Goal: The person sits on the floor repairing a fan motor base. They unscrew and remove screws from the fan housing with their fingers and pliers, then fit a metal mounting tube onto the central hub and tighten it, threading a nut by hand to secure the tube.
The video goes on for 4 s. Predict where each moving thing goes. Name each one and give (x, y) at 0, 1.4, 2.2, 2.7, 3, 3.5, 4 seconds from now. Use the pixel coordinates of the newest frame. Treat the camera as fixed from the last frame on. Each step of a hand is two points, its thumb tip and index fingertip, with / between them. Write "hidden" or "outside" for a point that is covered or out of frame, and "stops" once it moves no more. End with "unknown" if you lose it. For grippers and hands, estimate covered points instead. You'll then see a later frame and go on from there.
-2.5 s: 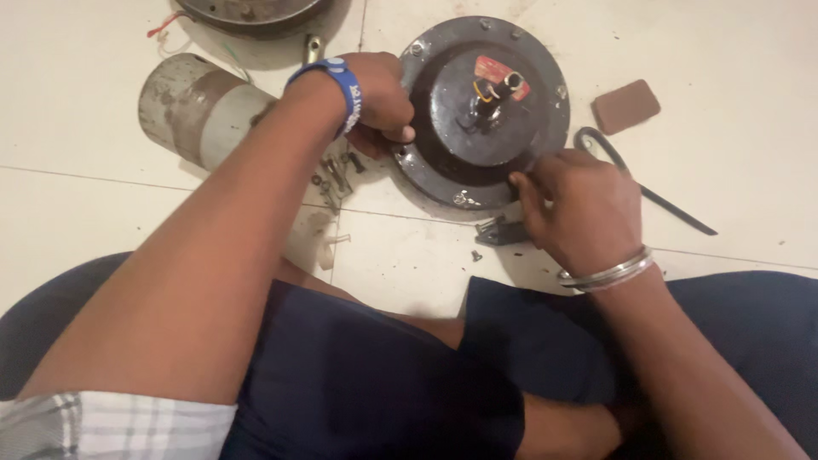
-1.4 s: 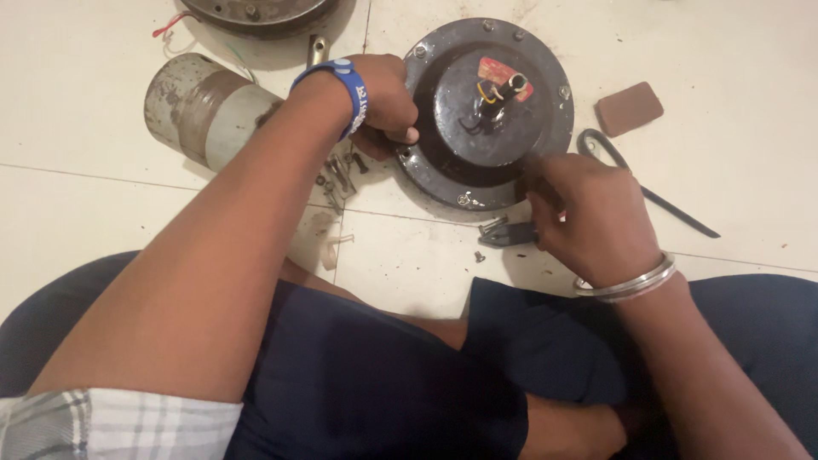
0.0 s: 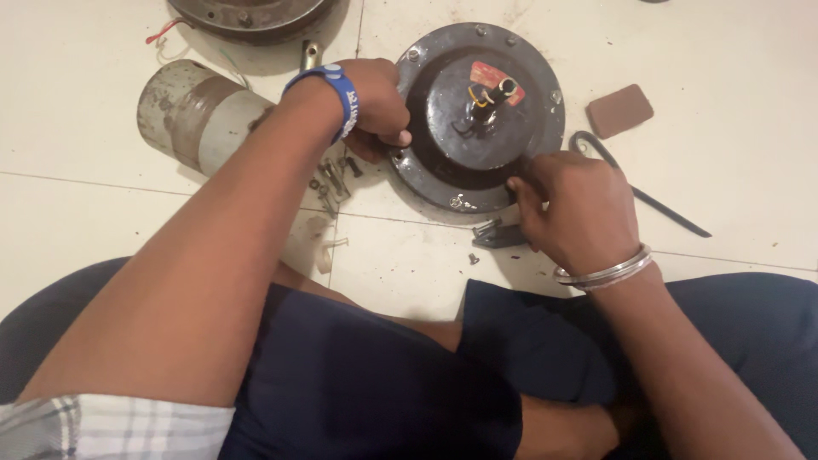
black loop-handled screwdriver: (638, 193) (638, 193) (638, 193) (638, 193) (635, 182) (639, 164) (696, 134)
right hand: (516, 185)/(531, 182) (526, 189)/(522, 179) (531, 194)/(528, 188) (534, 193)/(528, 188) (597, 161)/(599, 133) (621, 176)/(627, 141) (763, 101)/(761, 102)

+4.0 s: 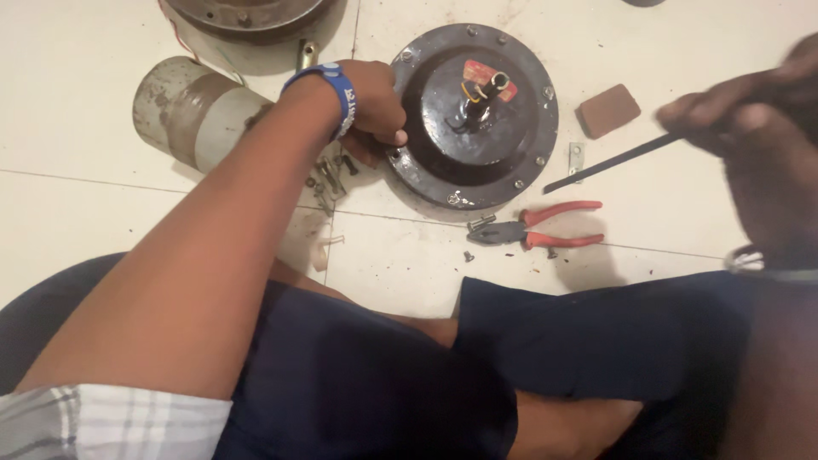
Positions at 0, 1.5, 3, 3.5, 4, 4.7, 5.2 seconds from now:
black loop-handled screwdriver: (677, 135) (666, 154) (664, 123) (656, 144) (622, 150) (630, 167) (630, 167)
short silver screw: (519, 184) (514, 193) (534, 167) (532, 51) stops
short silver screw: (552, 253) (552, 253) (552, 253) (552, 253) (552, 253) (552, 253) (542, 225)
left hand: (401, 134)/(388, 135) (400, 129)/(389, 127) (396, 172)/(346, 172) (387, 96)/(357, 82) (392, 126)/(365, 126) (390, 130)/(367, 133) (398, 128)/(377, 130)
right hand: (739, 104)/(738, 105) (626, 166)/(634, 180) (735, 111)/(731, 108) (657, 130)/(650, 103) (608, 134)/(601, 114) (561, 212)/(570, 203) (537, 254)/(543, 248)

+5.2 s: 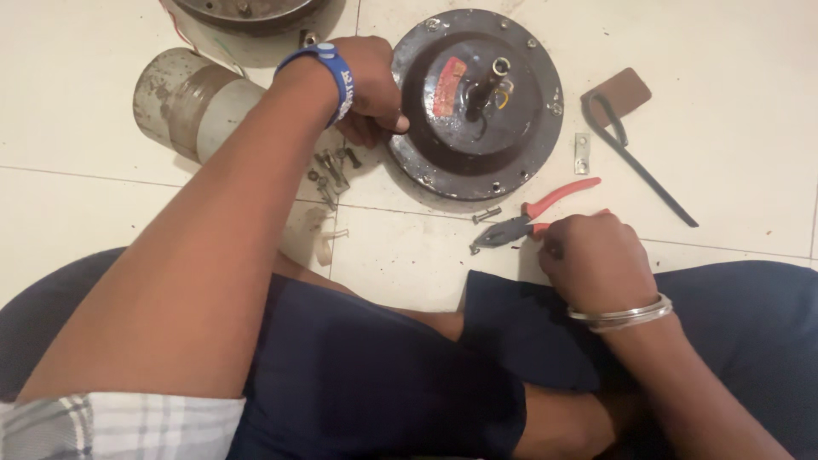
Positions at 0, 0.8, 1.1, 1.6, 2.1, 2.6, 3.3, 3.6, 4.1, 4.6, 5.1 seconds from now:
short silver screw: (547, 220) (532, 172) (529, 171) (531, 173) (535, 169) (540, 172) (535, 170) (532, 172) (530, 171) (536, 169) (538, 169)
right hand: (543, 249)/(549, 243) (552, 176)/(536, 158) (541, 174)/(528, 161) (544, 174)/(535, 164) (549, 172)/(536, 161) (560, 171)/(546, 157) (547, 173)/(538, 161) (532, 177)/(533, 173) (522, 173)/(549, 184) (542, 172)/(541, 165) (546, 180)/(541, 157)

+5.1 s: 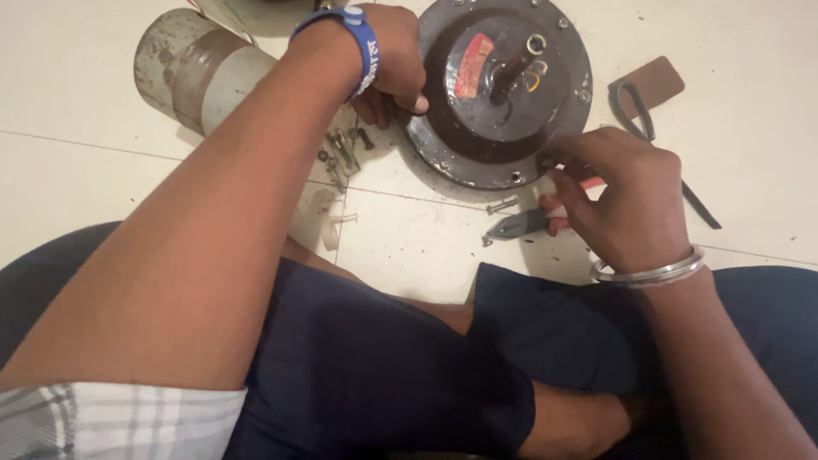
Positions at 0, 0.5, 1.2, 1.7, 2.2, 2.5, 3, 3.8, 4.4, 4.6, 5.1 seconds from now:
short silver screw: (548, 162) (547, 163) (543, 163) (542, 163) (539, 163) (535, 161) (528, 163) stops
left hand: (419, 103)/(395, 108) (418, 105)/(395, 109) (418, 107)/(395, 110) (416, 107)/(389, 112) (416, 105)/(391, 108) (411, 105)/(386, 110) (405, 113)/(379, 113) (404, 107)/(379, 111) stops
right hand: (556, 174)/(552, 150) (539, 174)/(559, 167) (542, 168)/(546, 155) (546, 170)/(547, 154) (539, 171)/(542, 159) (528, 165)/(546, 167) (541, 176)/(535, 156) (534, 170)/(533, 158) (534, 171)/(537, 153) (523, 160)/(537, 153) (520, 166)/(535, 157)

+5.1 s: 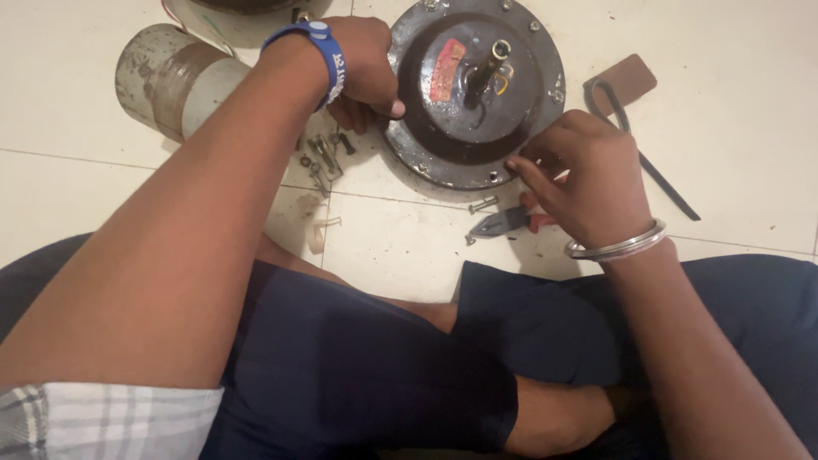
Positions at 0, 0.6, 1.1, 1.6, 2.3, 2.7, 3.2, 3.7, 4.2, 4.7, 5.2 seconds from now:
black loop-handled screwdriver: (638, 155) (638, 155) (638, 155) (638, 155) (627, 178) (687, 134) (671, 126) (661, 118) (648, 89) (645, 101) (646, 103)
left hand: (398, 108)/(371, 117) (400, 107)/(374, 112) (399, 105)/(373, 111) (399, 103)/(377, 110) (407, 107)/(383, 116) (401, 107)/(378, 116) (399, 105)/(375, 112) (402, 104)/(376, 113) (402, 106)/(375, 115) (407, 105)/(389, 110) (400, 99)/(386, 108)
right hand: (513, 165)/(527, 156) (516, 160)/(526, 150) (526, 163)/(525, 154) (520, 164)/(523, 154) (615, 159)/(633, 130) (663, 118)/(692, 105) (759, 110)/(731, 96) (773, 79)/(716, 84) (771, 21)/(689, 60) (813, 39)/(732, 108) (812, 62)/(752, 116)

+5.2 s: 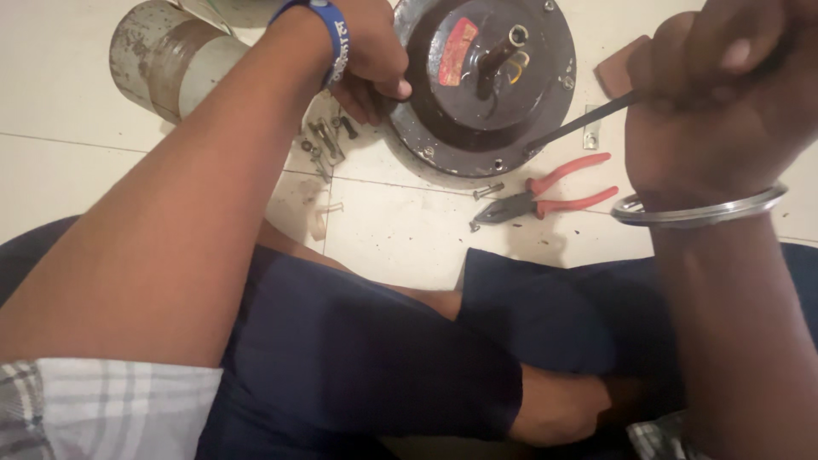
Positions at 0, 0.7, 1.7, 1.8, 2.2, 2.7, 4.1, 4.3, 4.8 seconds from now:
black loop-handled screwdriver: (654, 89) (670, 88) (662, 93) (657, 89) (651, 89) (642, 83) (623, 155) stops
right hand: outside/(763, 103) (815, 65)/(784, 109) (788, 75)/(773, 108) (774, 70)/(761, 104) (791, 52)/(754, 93) (793, 36)/(743, 76) (521, 199)/(516, 184) (494, 234)/(484, 218) (481, 241)/(479, 230)

